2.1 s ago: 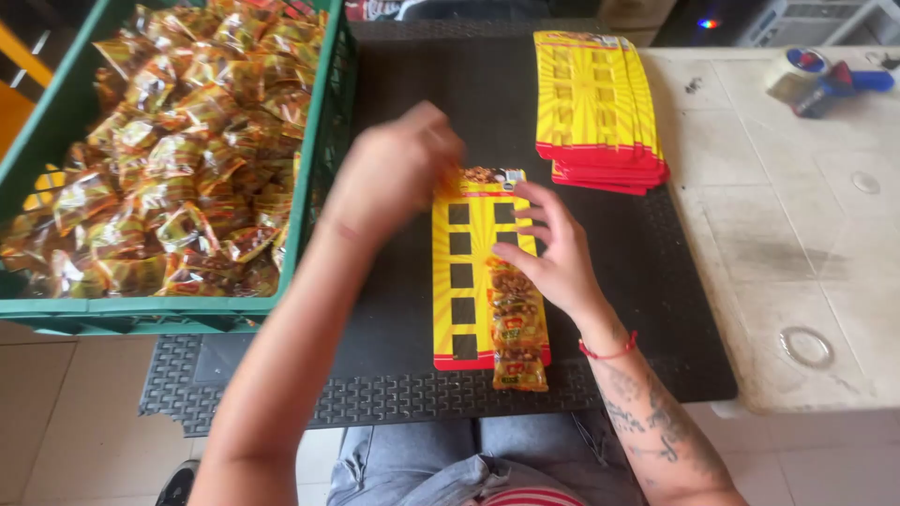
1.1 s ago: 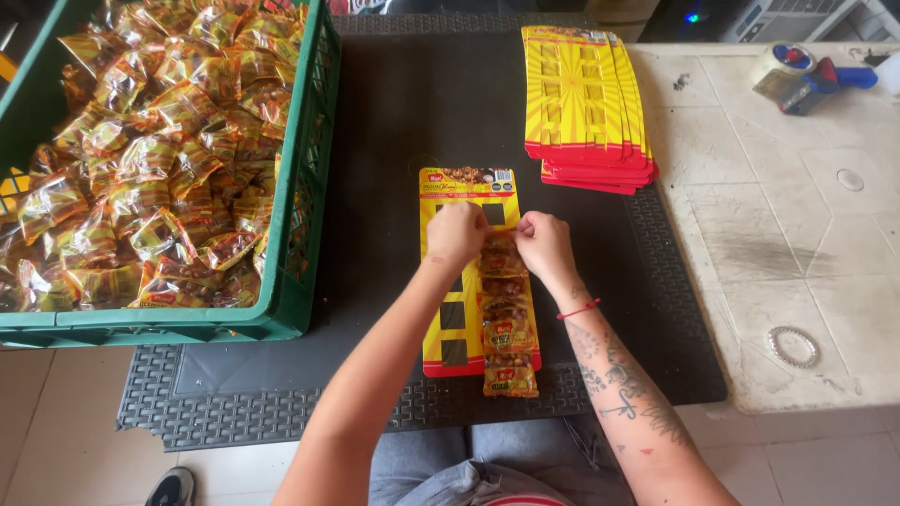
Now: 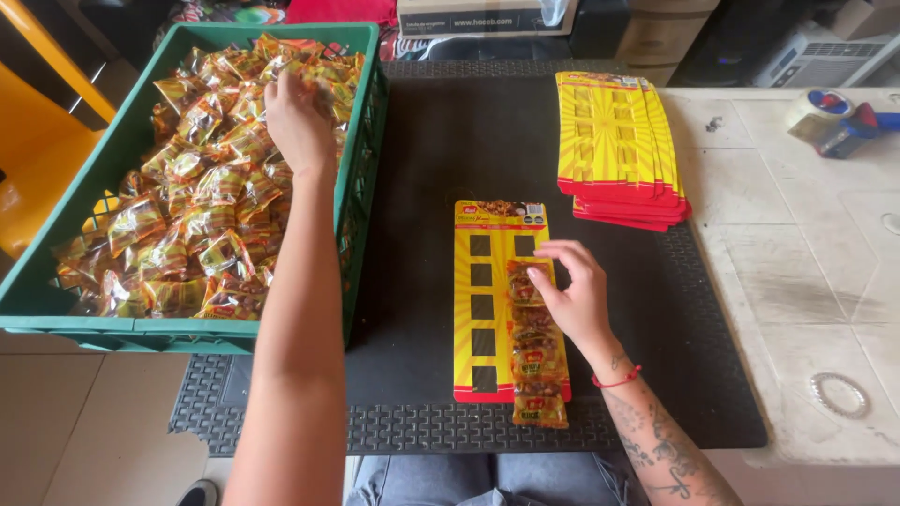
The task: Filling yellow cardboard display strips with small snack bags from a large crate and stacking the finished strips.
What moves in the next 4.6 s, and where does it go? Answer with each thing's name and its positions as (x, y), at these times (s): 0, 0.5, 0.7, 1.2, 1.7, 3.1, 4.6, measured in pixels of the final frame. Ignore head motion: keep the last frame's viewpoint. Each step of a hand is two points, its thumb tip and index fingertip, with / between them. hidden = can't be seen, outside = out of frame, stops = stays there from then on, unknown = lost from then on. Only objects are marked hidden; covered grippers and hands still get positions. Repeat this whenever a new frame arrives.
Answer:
small orange snack bag: (312, 96) (531, 267) (527, 309) (526, 252) (527, 250) (522, 259) (522, 259)
small orange snack bag: hidden hidden hidden hidden hidden (482, 440) (478, 402)
left hand: (311, 92)/(301, 93) (522, 256)/(516, 248) (525, 286)/(525, 278) (508, 230)/(508, 231) (345, 146)/(348, 124) (494, 416)/(498, 411) (341, 218)/(347, 225)
right hand: (529, 268)/(535, 252) (519, 275)/(533, 253) (530, 283)/(528, 277) (540, 239)/(540, 240) (510, 256)/(509, 242) (486, 420)/(489, 404) (471, 333)/(463, 302)

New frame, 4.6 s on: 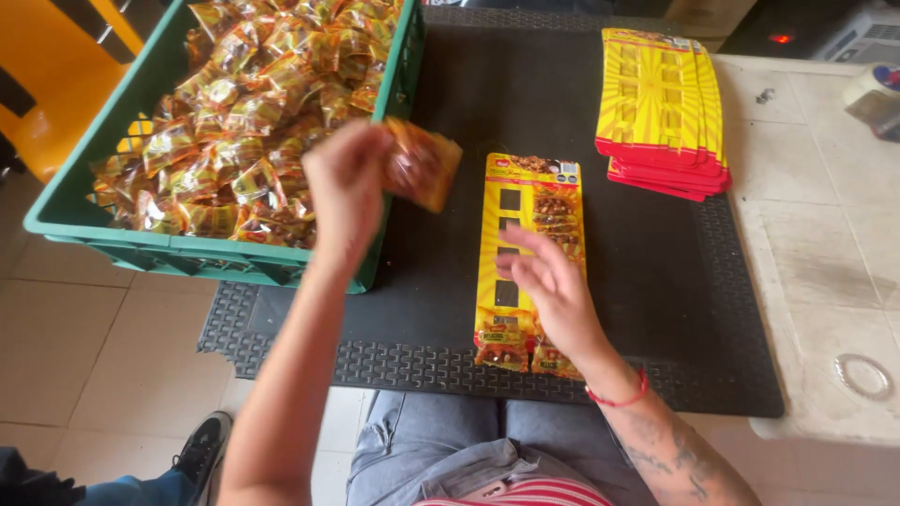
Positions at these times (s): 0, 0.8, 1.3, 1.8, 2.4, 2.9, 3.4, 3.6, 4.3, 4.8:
small orange snack bag: (418, 163) (527, 311) (506, 297) stops
small orange snack bag: hidden hidden hidden hidden (408, 163) (518, 283) (508, 265) (505, 262) (500, 266) (505, 271)
left hand: (386, 139)/(392, 147) (510, 310)/(527, 309) (497, 269)/(497, 257) (294, 156)/(282, 125) (378, 157)/(377, 130) (504, 249)/(508, 250) (502, 241)/(493, 241) (494, 238)/(489, 229) (303, 121)/(299, 131) (486, 200)/(485, 212)
right hand: (509, 266)/(501, 237) (531, 325)/(534, 275) (526, 282)/(528, 280) (485, 313)/(483, 288) (498, 245)/(497, 212) (535, 267)/(539, 239) (525, 243)/(525, 246) (518, 240)/(514, 235) (491, 270)/(494, 246) (516, 220)/(521, 212)

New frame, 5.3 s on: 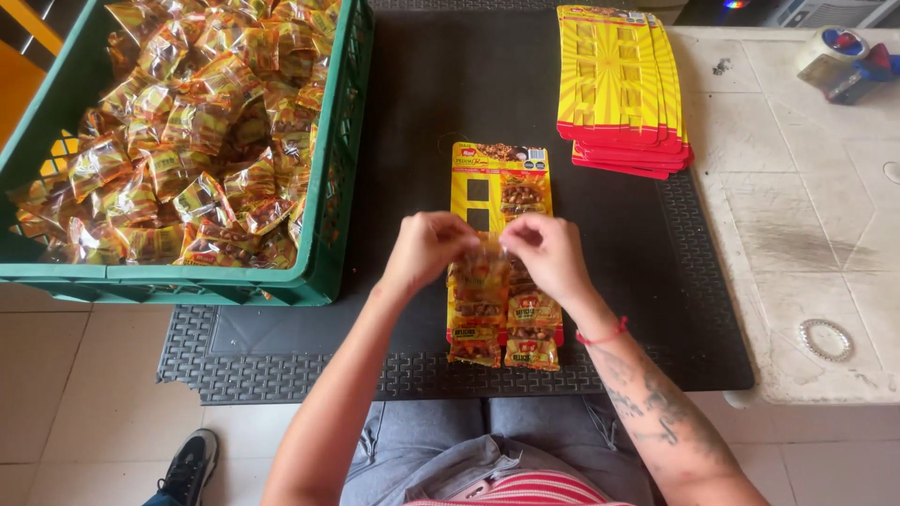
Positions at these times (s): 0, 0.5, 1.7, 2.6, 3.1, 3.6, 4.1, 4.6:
yellow cardboard display strip: (503, 240) (503, 240) (503, 240) (503, 240) (503, 248) (496, 95) (500, 85) (500, 85)
yellow cardboard display strip: (606, 73) (606, 73) (606, 73) (606, 73) (606, 73) (606, 73) (617, 99) (644, 234)
stack of yellow display strips: (622, 90) (622, 90) (622, 90) (622, 90) (622, 90) (622, 90) (633, 110) (662, 251)
small orange snack bag: (525, 232) (525, 232) (525, 232) (527, 234) (528, 235) (518, 88) (521, 75) (521, 75)
small orange snack bag: (523, 197) hidden hidden hidden (525, 200) (515, 64) (519, 49) (519, 49)
small orange snack bag: (475, 342) (475, 342) (475, 342) (475, 342) (476, 345) (471, 158) (477, 145) (477, 145)
small orange snack bag: (475, 306) (475, 306) (475, 306) (475, 306) (474, 303) (470, 134) (477, 122) (477, 122)
small orange snack bag: (472, 267) (472, 267) (472, 267) (472, 267) (473, 266) (471, 110) (476, 97) (476, 97)
small orange snack bag: (481, 267) (473, 228) (471, 237) (471, 237) (475, 233) (474, 86) (477, 73) (477, 73)
small orange snack bag: hidden hidden (433, 189) (472, 204) (476, 199) (474, 63) (478, 48) (478, 48)
left hand: (480, 247)/(475, 240) (462, 206)/(452, 205) (419, 155)/(429, 153) (461, 174)/(455, 176) (416, 318)/(411, 299) (423, 326)/(416, 307) (421, 327)/(415, 309) (534, 308)/(530, 278)
right hand: (501, 238)/(500, 241) (497, 202)/(499, 202) (485, 180)/(479, 156) (473, 185)/(477, 172) (463, 365)/(484, 289) (464, 174)/(477, 118) (577, 173)/(595, 144) (573, 324)/(607, 299)

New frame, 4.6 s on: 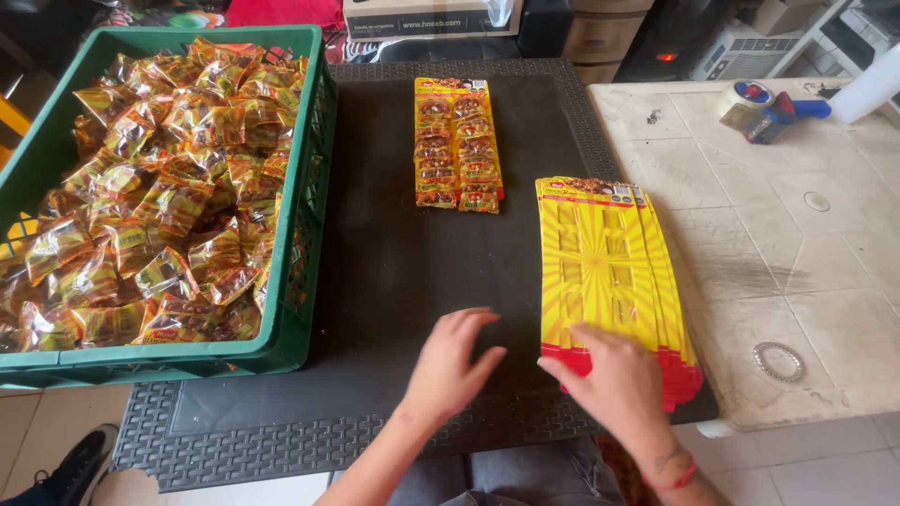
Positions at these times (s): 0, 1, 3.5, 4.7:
yellow cardboard display strip: (596, 270) (590, 278) (604, 438) (466, 319)
stack of yellow display strips: (613, 285) (600, 286) (587, 179) (575, 177)
left hand: (501, 349)/(495, 319) (583, 392)/(600, 349) (585, 273)/(587, 214) (484, 378)/(482, 342)
right hand: (541, 361)/(571, 334) (577, 175)/(601, 185) (893, 327)/(856, 323) (318, 222)/(308, 234)

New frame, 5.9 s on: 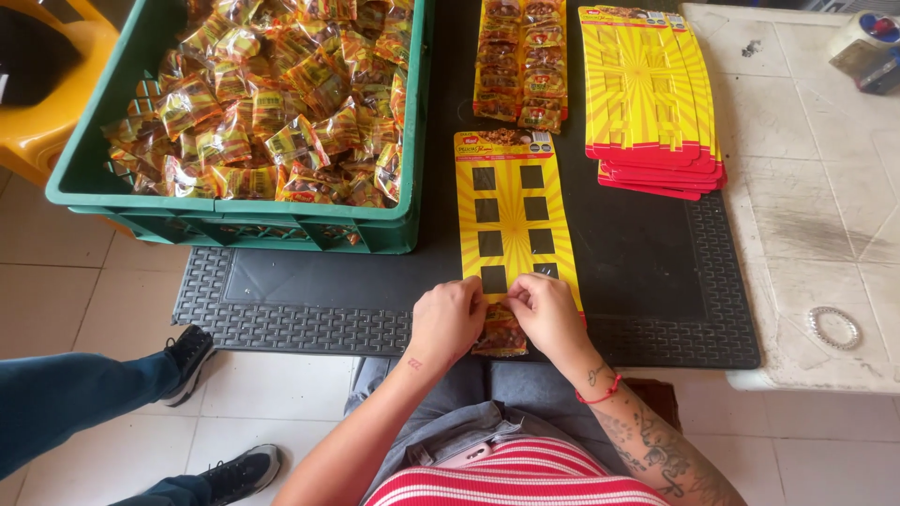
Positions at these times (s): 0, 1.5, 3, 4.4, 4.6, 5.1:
small orange snack bag: hidden (486, 233) (478, 275) hidden (480, 286) (480, 286)
small orange snack bag: hidden hidden hidden (495, 305) (487, 270) (475, 242)
left hand: (481, 301)/(472, 307) (469, 246)/(429, 206) (423, 217)/(422, 206) (495, 265)/(498, 263) (478, 243)/(476, 245) (452, 223)/(458, 211)
right hand: (511, 299)/(508, 298) (507, 236)/(507, 232) (470, 282)/(467, 274) (511, 271)/(512, 260) (505, 249)/(504, 235) (483, 228)/(475, 219)

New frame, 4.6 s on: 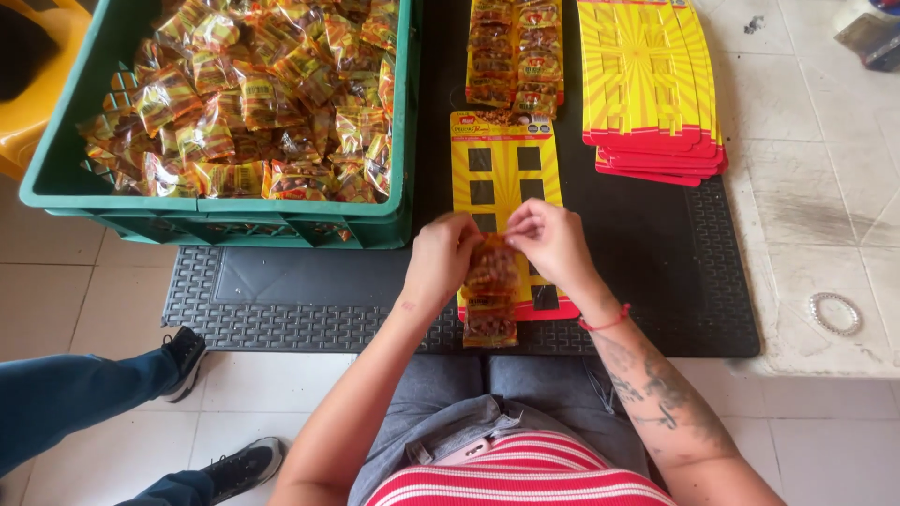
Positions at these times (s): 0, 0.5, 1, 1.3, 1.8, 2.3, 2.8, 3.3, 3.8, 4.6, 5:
small orange snack bag: (491, 267) (476, 237) (471, 236) (479, 248) stops
small orange snack bag: hidden hidden hidden (363, 96) (497, 208) (485, 221) (482, 208) (475, 214) (478, 203) hidden hidden
small orange snack bag: hidden hidden hidden hidden hidden hidden hidden hidden (417, 100) (534, 207) (524, 198)
left hand: (479, 237)/(478, 239) (453, 216)/(458, 204) (362, 153)/(374, 116) (351, 109)/(360, 90) (480, 189)/(479, 197) (482, 193)/(483, 199) (458, 187)/(468, 148) (338, 103)/(324, 96) (373, 97)/(393, 110) (490, 194)/(502, 201) (485, 201)/(499, 200)
right hand: (507, 242)/(506, 227) (484, 221)/(476, 212) (469, 257)/(470, 223) (504, 244)/(507, 221) (504, 233)/(515, 202) (497, 199)/(496, 205) (485, 189)/(480, 178) (465, 213)/(469, 194) (506, 177)/(506, 145) (573, 208)/(564, 191) (563, 203)/(572, 193)

